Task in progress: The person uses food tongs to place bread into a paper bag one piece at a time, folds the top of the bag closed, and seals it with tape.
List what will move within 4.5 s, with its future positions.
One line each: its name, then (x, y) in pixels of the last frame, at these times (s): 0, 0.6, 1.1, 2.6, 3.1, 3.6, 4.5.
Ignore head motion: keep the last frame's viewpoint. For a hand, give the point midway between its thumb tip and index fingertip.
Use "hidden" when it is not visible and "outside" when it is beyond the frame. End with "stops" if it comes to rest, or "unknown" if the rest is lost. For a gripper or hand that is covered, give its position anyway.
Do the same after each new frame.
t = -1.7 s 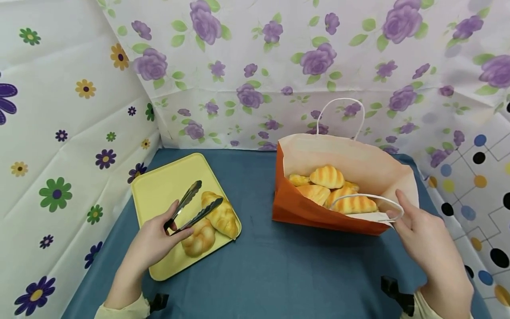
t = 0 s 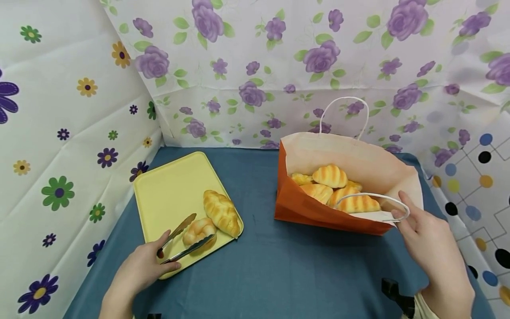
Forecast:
metal tongs with black handle: (177, 245) (179, 250) (182, 250) (173, 249) (175, 247) (176, 246) (182, 227)
round knotted bun: (200, 236) (200, 236) (201, 237) (196, 238) (198, 237) (201, 236) (211, 217)
left hand: (177, 244) (180, 245) (181, 246) (173, 247) (175, 247) (176, 246) (184, 226)

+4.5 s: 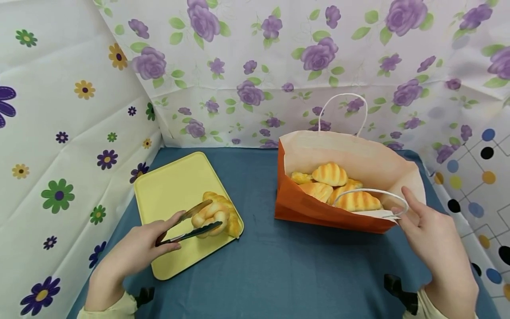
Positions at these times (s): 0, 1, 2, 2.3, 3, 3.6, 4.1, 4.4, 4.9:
metal tongs with black handle: (182, 228) (213, 184) (309, 163) (327, 168) (353, 176) (350, 170) (291, 166) (236, 189) (193, 214)
round knotted bun: (210, 217) (248, 179) (342, 170) (357, 175) (373, 186) stops
left hand: (184, 227) (215, 185) (304, 164) (325, 167) (350, 175) (348, 169) (288, 167) (234, 190) (196, 215)

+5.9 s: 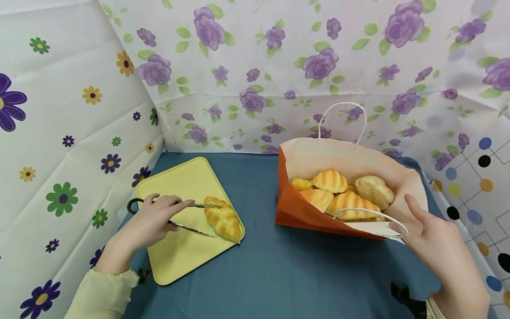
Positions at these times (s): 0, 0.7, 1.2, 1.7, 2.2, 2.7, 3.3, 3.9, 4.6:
metal tongs with black handle: (182, 215) (188, 203) (189, 196) (196, 189) (199, 190) (196, 194) (193, 198) (193, 198) (200, 181)
long yellow croissant: (223, 219) (223, 219) (223, 219) (223, 219) (223, 219) (228, 216) (227, 218) (236, 210) (249, 179)
left hand: (186, 213) (194, 201) (194, 193) (205, 185) (210, 191) (204, 194) (201, 198) (202, 198) (206, 179)

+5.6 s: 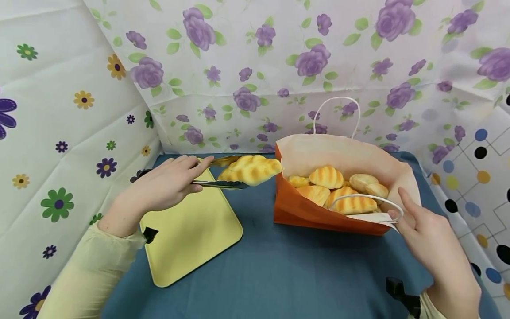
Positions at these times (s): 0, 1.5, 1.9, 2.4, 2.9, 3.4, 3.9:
metal tongs with black handle: (201, 174) (280, 157) (290, 166) (292, 164) (233, 146) (243, 180) (251, 189)
long yellow croissant: (250, 170) (335, 165) (336, 177) (316, 191) stops
left hand: (207, 173) (281, 156) (295, 166) (292, 164) (232, 142) (237, 163) (247, 174)
right hand: (386, 196) (387, 197) (386, 198) (386, 197) (386, 195) (393, 188) (396, 183)

